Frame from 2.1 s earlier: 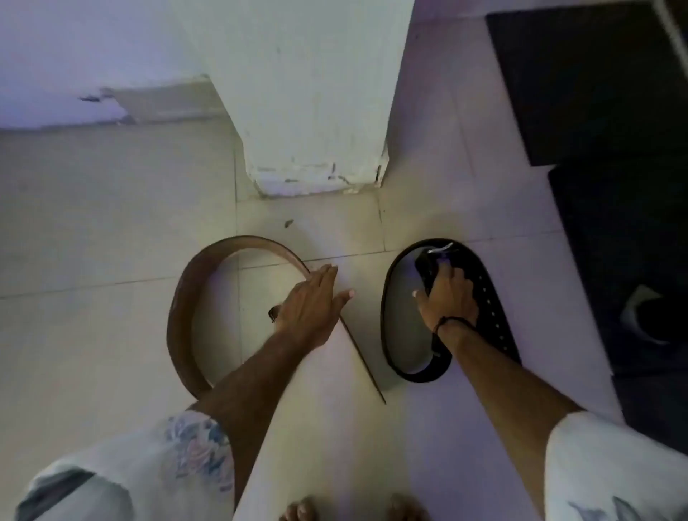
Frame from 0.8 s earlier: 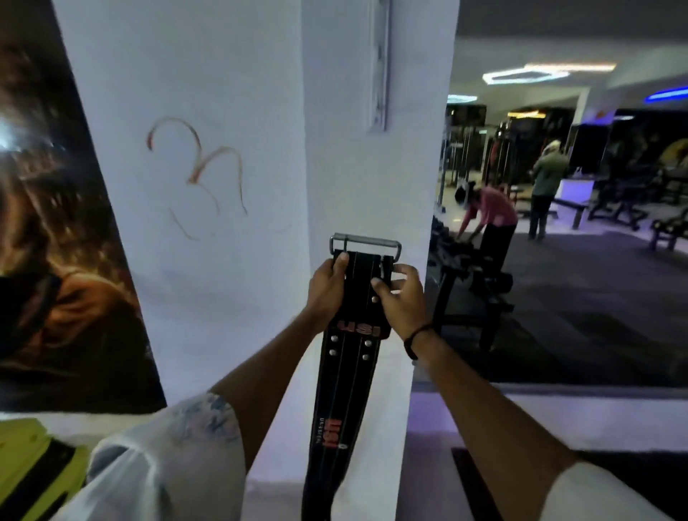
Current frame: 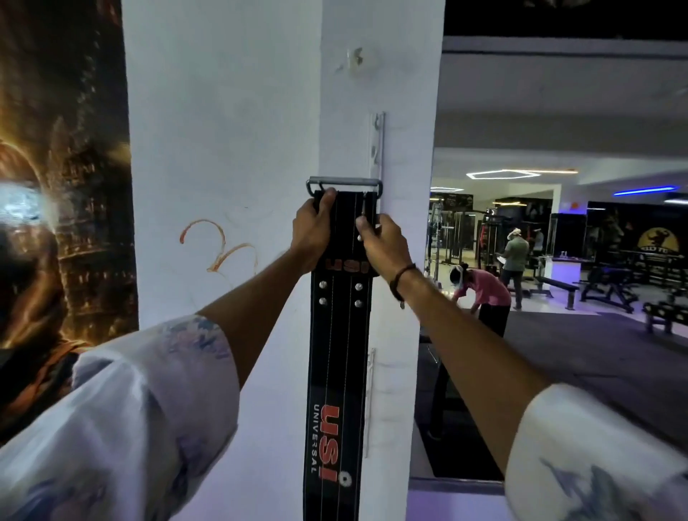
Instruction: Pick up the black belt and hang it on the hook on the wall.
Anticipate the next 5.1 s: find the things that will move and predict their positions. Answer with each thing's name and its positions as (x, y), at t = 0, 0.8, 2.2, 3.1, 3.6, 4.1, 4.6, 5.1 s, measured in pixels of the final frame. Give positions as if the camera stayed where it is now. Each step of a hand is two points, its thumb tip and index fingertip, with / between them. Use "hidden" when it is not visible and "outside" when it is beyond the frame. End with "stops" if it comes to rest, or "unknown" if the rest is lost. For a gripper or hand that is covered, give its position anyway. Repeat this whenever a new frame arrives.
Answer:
black USI weightlifting belt: (335, 424) (330, 392) (339, 384) (369, 419) (340, 404) (360, 384) (376, 386) (365, 389)
left hand: (330, 187)/(335, 206) (343, 170)/(348, 195) (336, 231)/(329, 230) (326, 192)/(334, 209) (325, 216)/(325, 206) (354, 236)/(358, 230) (359, 231)/(361, 235) (357, 233)/(358, 250)
right hand: (360, 221)/(362, 227) (341, 304)/(355, 300) (385, 185)/(379, 196) (372, 230)/(375, 229) (364, 223)/(362, 216) (383, 228)/(381, 226) (385, 232)/(387, 251) (381, 236)/(380, 249)

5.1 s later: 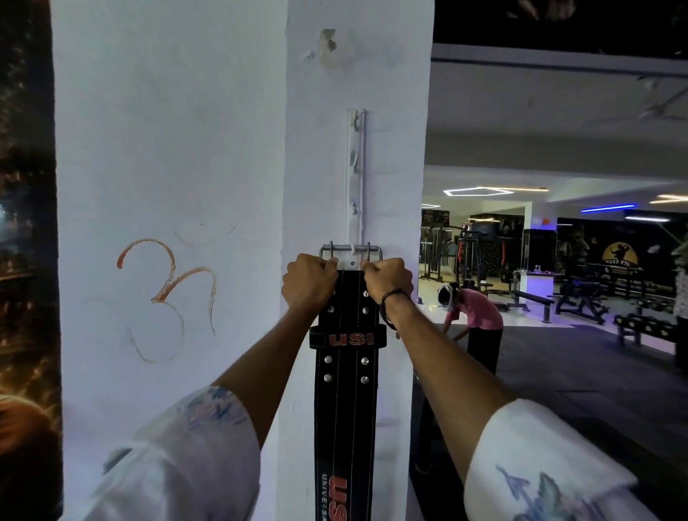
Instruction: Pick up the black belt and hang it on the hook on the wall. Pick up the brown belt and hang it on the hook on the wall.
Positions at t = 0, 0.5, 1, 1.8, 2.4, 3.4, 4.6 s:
black USI weightlifting belt: (345, 473) (351, 475) (325, 370) stops
left hand: (333, 257)/(334, 280) (318, 298)/(310, 278) outside/(257, 491) outside outside (309, 339)/(312, 332) (322, 266)/(325, 255)
right hand: (363, 261)/(362, 278) (358, 308)/(377, 279) (333, 509)/(338, 490) outside outside (330, 354)/(340, 341) (318, 434)/(333, 408)

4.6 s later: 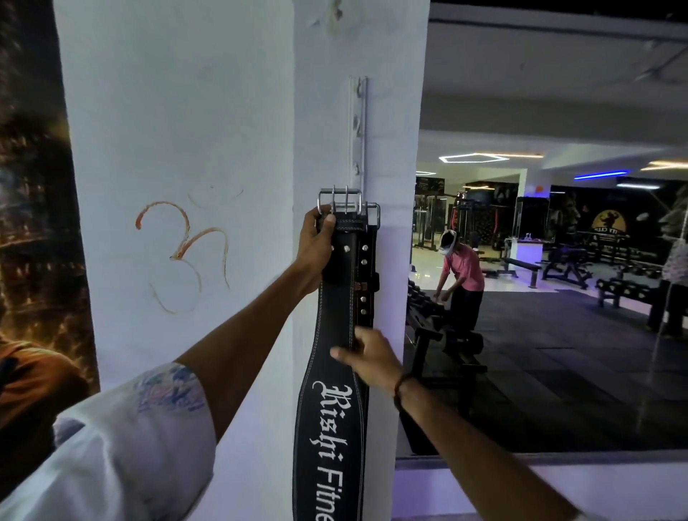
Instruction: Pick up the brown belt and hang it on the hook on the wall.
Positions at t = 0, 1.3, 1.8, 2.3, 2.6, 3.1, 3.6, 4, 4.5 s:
brown and black Rishi Fitness belt: (332, 430) (376, 423) (366, 428) (367, 416) (363, 400) (358, 343) (351, 330) (353, 331) (355, 336)
left hand: (331, 218)/(333, 210) (347, 375)/(348, 389) (345, 203)/(335, 188) (344, 213)/(347, 195) (341, 212)/(349, 199) (342, 182)/(350, 172) (343, 185)/(350, 177) (353, 171)/(349, 181) (351, 173)/(346, 186)
right hand: (331, 348)/(341, 334) (390, 206)/(387, 218) (371, 223)/(369, 233) (366, 230)/(372, 193) (362, 213)/(362, 193) (363, 173)/(363, 169) (362, 175)/(360, 181) stops

